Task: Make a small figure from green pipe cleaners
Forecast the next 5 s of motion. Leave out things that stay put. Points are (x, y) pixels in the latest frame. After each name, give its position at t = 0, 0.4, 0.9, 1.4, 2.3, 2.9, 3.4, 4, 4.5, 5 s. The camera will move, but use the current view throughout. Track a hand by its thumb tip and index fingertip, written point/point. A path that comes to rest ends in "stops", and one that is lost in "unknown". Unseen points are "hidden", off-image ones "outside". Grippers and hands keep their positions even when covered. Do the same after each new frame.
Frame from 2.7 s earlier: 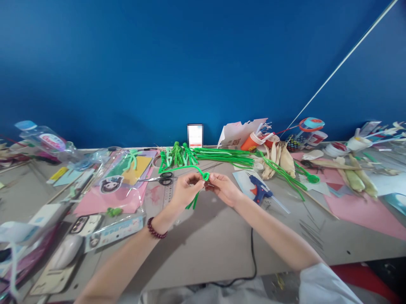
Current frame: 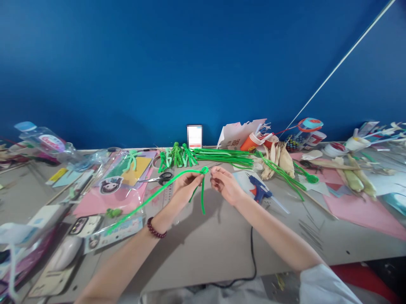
right hand: (213, 173)/(213, 174) (209, 176)/(208, 176) (209, 176)/(208, 176) (207, 178)/(206, 176) (212, 174)/(209, 173) (207, 180)/(207, 181) (212, 177)/(209, 180) (207, 182)/(208, 181) (209, 177)/(208, 175) (210, 178)/(207, 180)

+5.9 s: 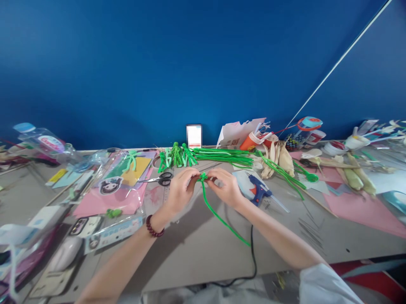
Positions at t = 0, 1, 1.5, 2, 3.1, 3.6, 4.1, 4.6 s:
left hand: (198, 177)/(200, 178) (200, 177)/(201, 177) (199, 179)/(202, 179) (205, 179)/(207, 176) (207, 181)/(208, 186) stops
right hand: (210, 180)/(206, 179) (211, 179)/(207, 178) (211, 181)/(206, 181) (209, 176)/(209, 175) (209, 178)/(210, 177) (208, 179)/(210, 177) (212, 171)/(213, 173) (211, 175)/(210, 175)

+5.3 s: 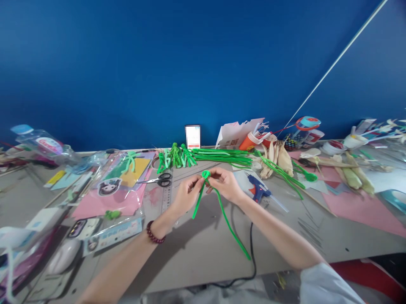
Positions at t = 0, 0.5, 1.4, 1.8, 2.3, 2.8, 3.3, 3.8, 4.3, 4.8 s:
green pipe cleaner figure: (206, 177) (205, 176) (207, 176) (207, 182) (207, 176) (205, 177) (207, 177) (205, 176) (200, 179) (195, 189)
left hand: (206, 179)/(206, 188) (205, 178)/(205, 189) (207, 181)/(210, 184) (205, 185)/(209, 188) (205, 181)/(207, 187) (205, 178)/(205, 186) (207, 182)/(204, 177) (204, 182)/(203, 180) (204, 181)/(203, 180) (201, 191)/(202, 189)
right hand: (207, 179)/(204, 177) (208, 178)/(205, 177) (214, 179)/(205, 179) (212, 180)/(207, 183) (215, 176)/(208, 170) (208, 179)/(204, 177) (211, 179)/(208, 178) (209, 180)/(206, 181) (204, 180)/(197, 172) (201, 187)/(193, 187)

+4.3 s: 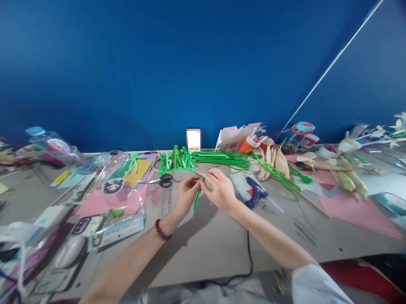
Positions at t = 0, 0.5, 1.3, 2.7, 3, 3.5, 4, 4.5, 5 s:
green pipe cleaner figure: (200, 179) (195, 188) stops
blue hot glue gun: (255, 190) (255, 190) (255, 191) (246, 180) (240, 183) (228, 192) (219, 199) (218, 202) (217, 203)
left hand: (204, 181)/(202, 181) (201, 190)/(201, 189) (197, 193)/(198, 196) stops
right hand: (203, 180)/(197, 173) (201, 187)/(193, 187) (250, 196)/(259, 212) (246, 191)/(243, 193) (239, 194)/(232, 187) (227, 201)/(223, 203) (215, 207)/(214, 210) (214, 210)/(215, 213) (214, 210)/(217, 216)

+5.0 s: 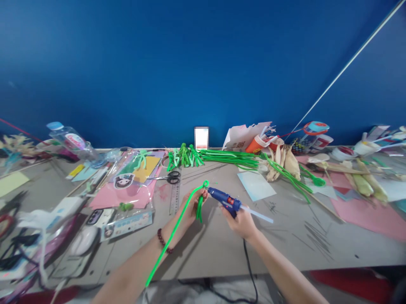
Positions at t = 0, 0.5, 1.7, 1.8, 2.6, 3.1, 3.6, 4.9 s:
blue hot glue gun: (226, 201) (227, 201) (222, 204) (221, 205) (235, 191) (237, 190) (231, 195) (220, 204)
right hand: (223, 208)/(225, 214) (222, 208)/(224, 212) (221, 210)/(220, 204) (221, 210)/(220, 203) (234, 195)/(225, 198) (237, 195)/(227, 198) (228, 200)/(221, 204) (222, 210)/(221, 203)

